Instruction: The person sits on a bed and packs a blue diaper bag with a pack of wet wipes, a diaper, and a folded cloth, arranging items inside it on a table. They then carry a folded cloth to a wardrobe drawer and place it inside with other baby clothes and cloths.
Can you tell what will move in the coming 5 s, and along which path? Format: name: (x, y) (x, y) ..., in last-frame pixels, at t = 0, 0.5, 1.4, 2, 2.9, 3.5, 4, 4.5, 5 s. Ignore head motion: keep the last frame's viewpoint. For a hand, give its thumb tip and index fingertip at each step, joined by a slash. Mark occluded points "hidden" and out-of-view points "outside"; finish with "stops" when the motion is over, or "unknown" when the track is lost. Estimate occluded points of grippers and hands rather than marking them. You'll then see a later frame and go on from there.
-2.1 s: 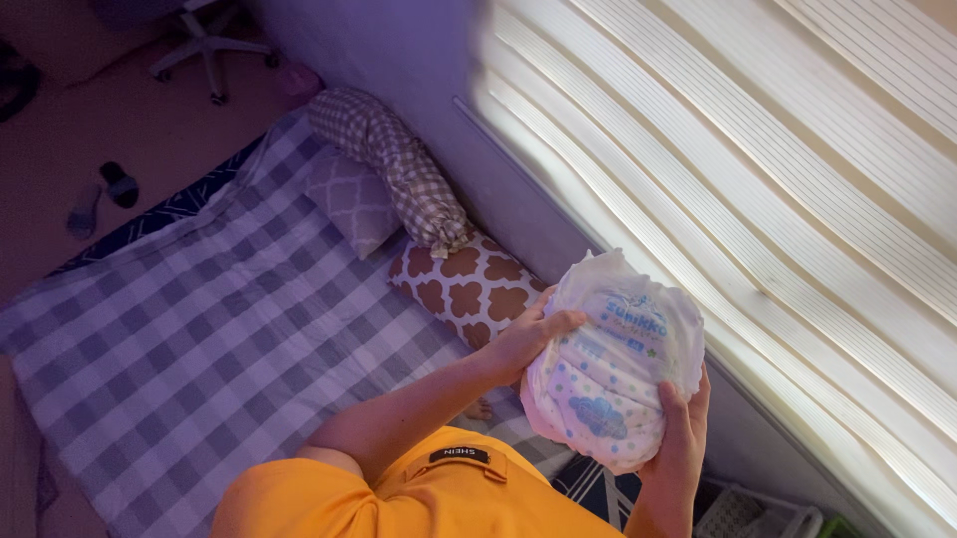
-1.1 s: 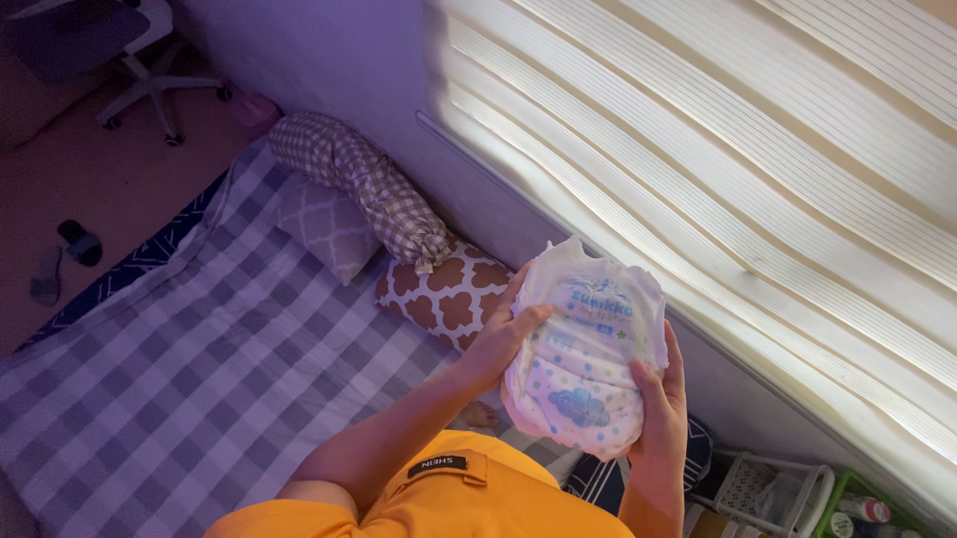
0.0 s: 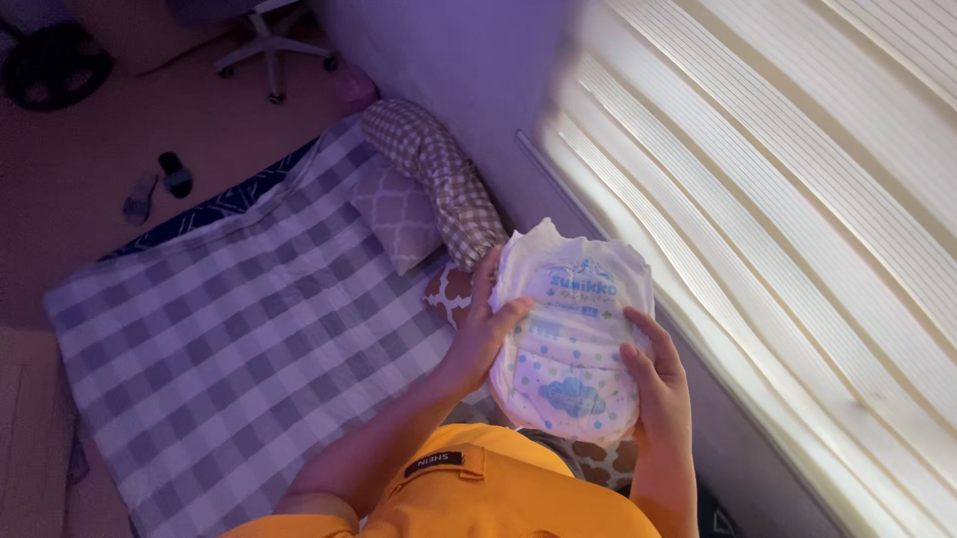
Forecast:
stack of white printed diapers: (573, 335) (508, 309) (238, 280) (170, 126) outside outside outside outside outside
left hand: (522, 300)/(499, 251) (453, 325)/(448, 298) (153, 306)/(132, 290) (82, 133)/(107, 127) outside outside outside outside outside
right hand: (625, 348)/(629, 315) (558, 294)/(561, 229) (281, 243)/(272, 200) (209, 98)/(215, 84) outside outside outside outside outside

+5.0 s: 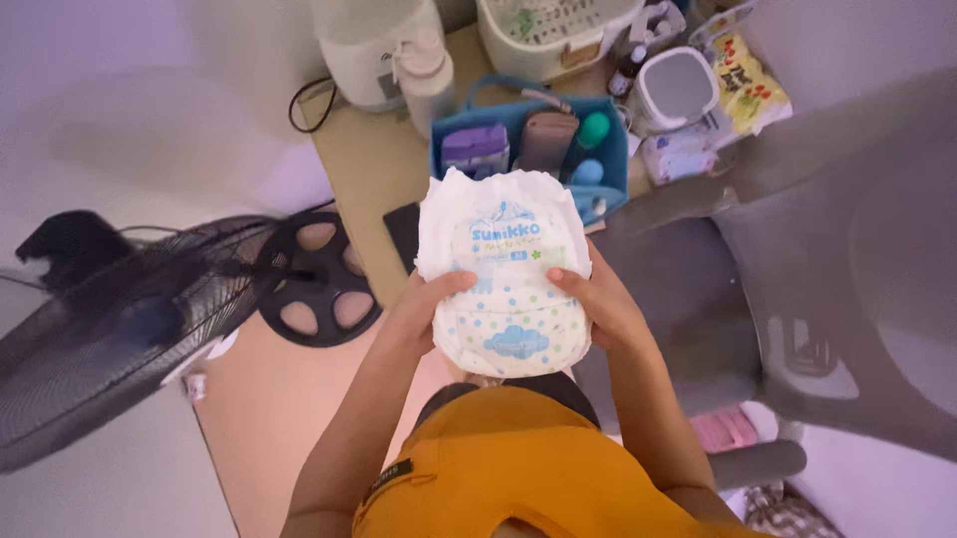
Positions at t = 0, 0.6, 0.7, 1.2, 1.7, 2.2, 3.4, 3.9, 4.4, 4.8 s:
stack of white printed diapers: (507, 273) (527, 160) (524, 148) (518, 146) (517, 166) (540, 135) (508, 200) (495, 206) (498, 201) (497, 197)
left hand: (470, 278)/(477, 247) (491, 159)/(497, 144) (488, 147)/(497, 132) (485, 146)/(494, 136) (488, 169)/(494, 164) (503, 286)/(514, 245) (483, 216)/(487, 163) (467, 212)/(477, 187) (471, 212)/(482, 179) (470, 208)/(483, 171)
right hand: (548, 270)/(551, 233) (567, 161)/(563, 143) (568, 153)/(566, 136) (549, 151)/(558, 135) (539, 178)/(538, 159) (564, 164)/(566, 136) (513, 211)/(514, 182) (497, 240)/(512, 238) (456, 242)/(447, 231) (440, 229)/(434, 209)

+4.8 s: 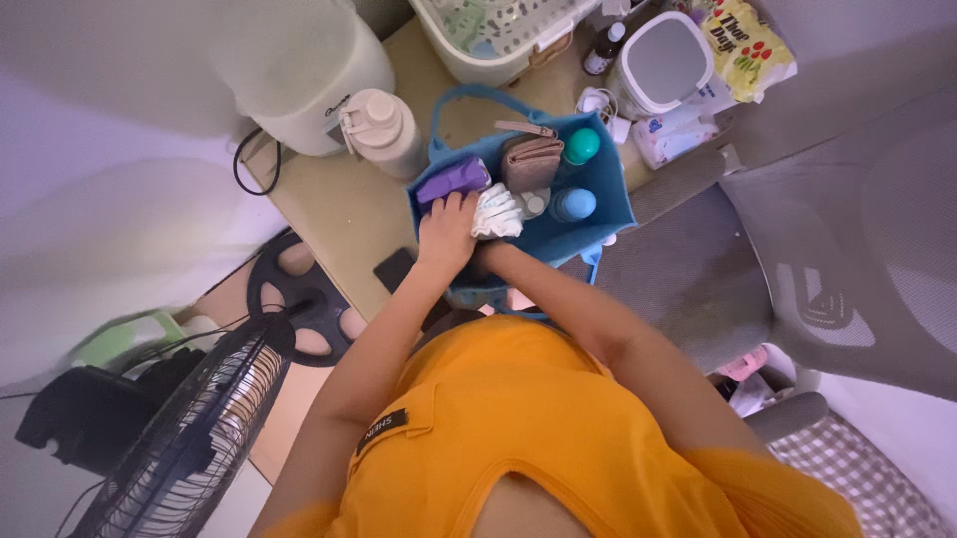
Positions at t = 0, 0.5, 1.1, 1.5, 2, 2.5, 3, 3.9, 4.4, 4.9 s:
stack of white printed diapers: (495, 214) (491, 224) (457, 266) (457, 266) (457, 266) hidden hidden hidden hidden hidden
left hand: (468, 233)/(475, 193) (482, 242)/(472, 208) (501, 294)/(505, 271) (569, 364)/(586, 347) outside outside outside outside outside outside
right hand: (441, 258)/(428, 235) (489, 267)/(484, 251) (582, 310)/(575, 277) (655, 425)/(660, 384) outside outside outside outside outside outside

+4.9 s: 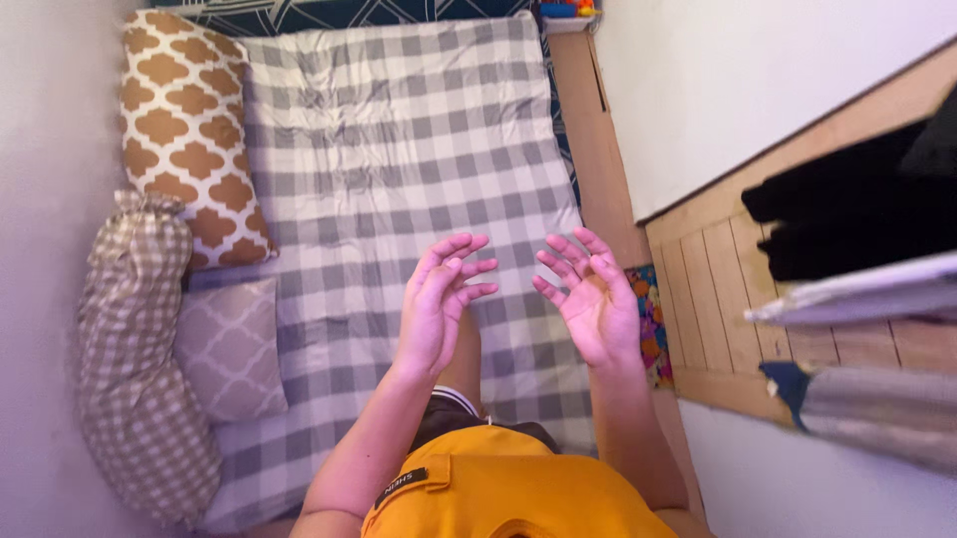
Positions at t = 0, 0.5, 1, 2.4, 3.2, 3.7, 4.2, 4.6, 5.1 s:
left hand: (453, 259)/(468, 237) (438, 41)/(453, 25) outside outside outside outside outside stops
right hand: (597, 258)/(579, 231) (585, 46)/(568, 33) outside outside outside outside outside stops

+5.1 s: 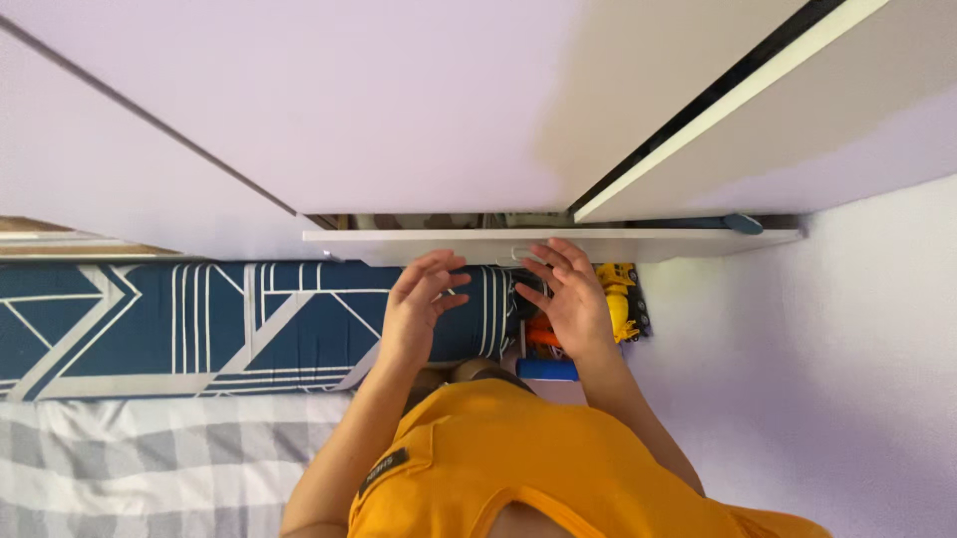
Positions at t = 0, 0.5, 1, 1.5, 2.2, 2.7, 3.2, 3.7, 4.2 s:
folded bear-print cloth: (419, 221) (419, 221) (419, 221) (419, 221) (419, 221) (419, 221) (419, 221) (409, 278) (408, 285)
white wardrobe drawer: (550, 241) (550, 241) (549, 257) (554, 268) (562, 320) (563, 334) (568, 317) stops
left hand: (441, 275)/(451, 255) (427, 268)/(439, 246) (434, 273)/(438, 256) (447, 282)/(450, 262) (448, 388)/(454, 369) (454, 409)/(456, 390) (456, 357)/(463, 313) (432, 335)/(454, 298) (415, 329)/(439, 293)
right hand: (560, 273)/(556, 244) (550, 276)/(552, 258) (519, 273)/(525, 262) (525, 299)/(528, 290) (530, 384)/(532, 372) (530, 400)/(534, 389) (503, 331)/(501, 310) (481, 320)/(486, 296) (472, 287)/(461, 289)

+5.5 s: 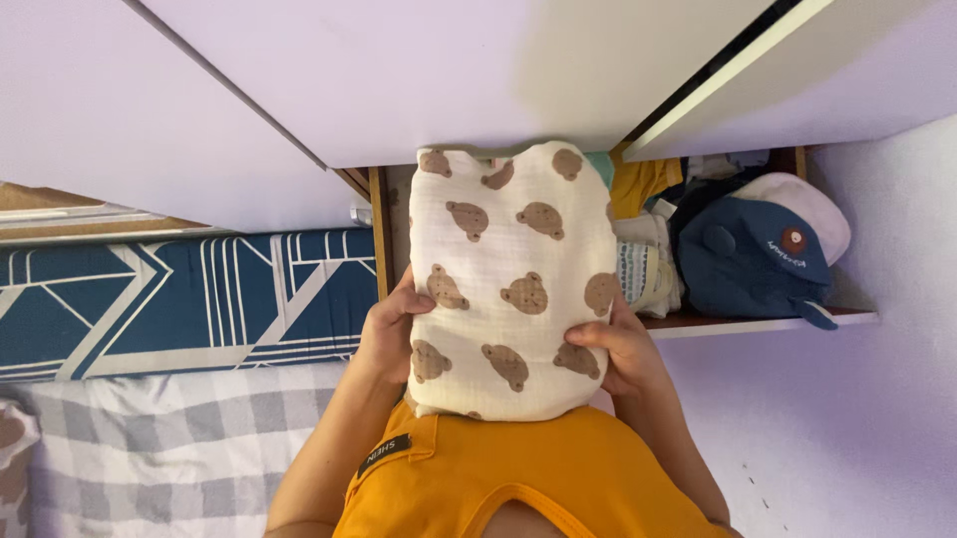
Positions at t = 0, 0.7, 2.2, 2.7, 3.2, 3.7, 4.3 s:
folded bear-print cloth: (510, 284) (510, 331) (481, 505) outside hidden hidden hidden
left hand: (423, 306)/(452, 250) (427, 341)/(452, 279) (412, 503)/(422, 419) outside/(405, 463) outside unknown
right hand: (573, 336)/(576, 263) (572, 366)/(572, 291) (536, 504)/(549, 417) (570, 537)/(569, 458) outside outside unknown

